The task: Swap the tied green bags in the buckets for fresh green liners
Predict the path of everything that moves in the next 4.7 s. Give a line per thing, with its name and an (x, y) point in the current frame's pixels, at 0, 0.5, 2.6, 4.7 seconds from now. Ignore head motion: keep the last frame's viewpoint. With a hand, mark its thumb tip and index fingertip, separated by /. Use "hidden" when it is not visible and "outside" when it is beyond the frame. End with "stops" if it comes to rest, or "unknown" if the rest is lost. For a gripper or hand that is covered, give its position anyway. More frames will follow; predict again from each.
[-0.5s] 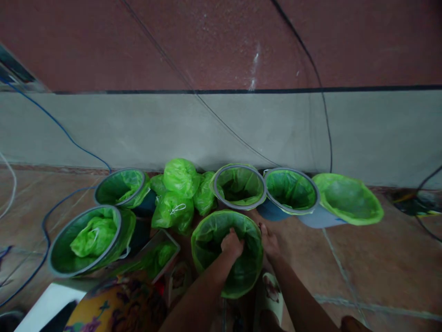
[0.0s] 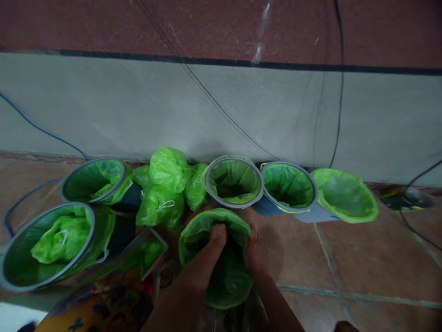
green plastic liner: (220, 258) (220, 259) (224, 262) (227, 267)
dark blue bucket: (221, 264) (221, 264) (224, 268) (227, 272)
left hand: (228, 230)/(228, 233) (223, 231)/(226, 232) (216, 215)/(220, 208) (224, 226)/(227, 213)
right hand: (247, 238)/(250, 226) (247, 224)/(243, 219) (246, 219)/(243, 220) unknown

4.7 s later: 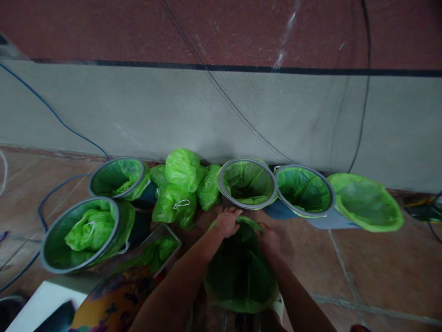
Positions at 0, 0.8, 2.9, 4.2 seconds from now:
green plastic liner: (242, 266) (237, 269) (227, 254) (240, 258)
dark blue bucket: (242, 270) (237, 273) (229, 261) (240, 263)

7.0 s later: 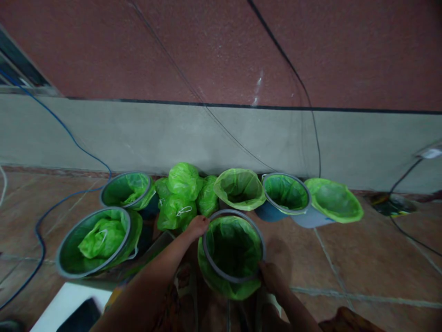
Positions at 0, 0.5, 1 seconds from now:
gray bucket rim ring: (234, 246) (232, 254) (231, 255)
right hand: (258, 262)/(257, 278) (257, 275)/(255, 280) (257, 271)/(258, 282)

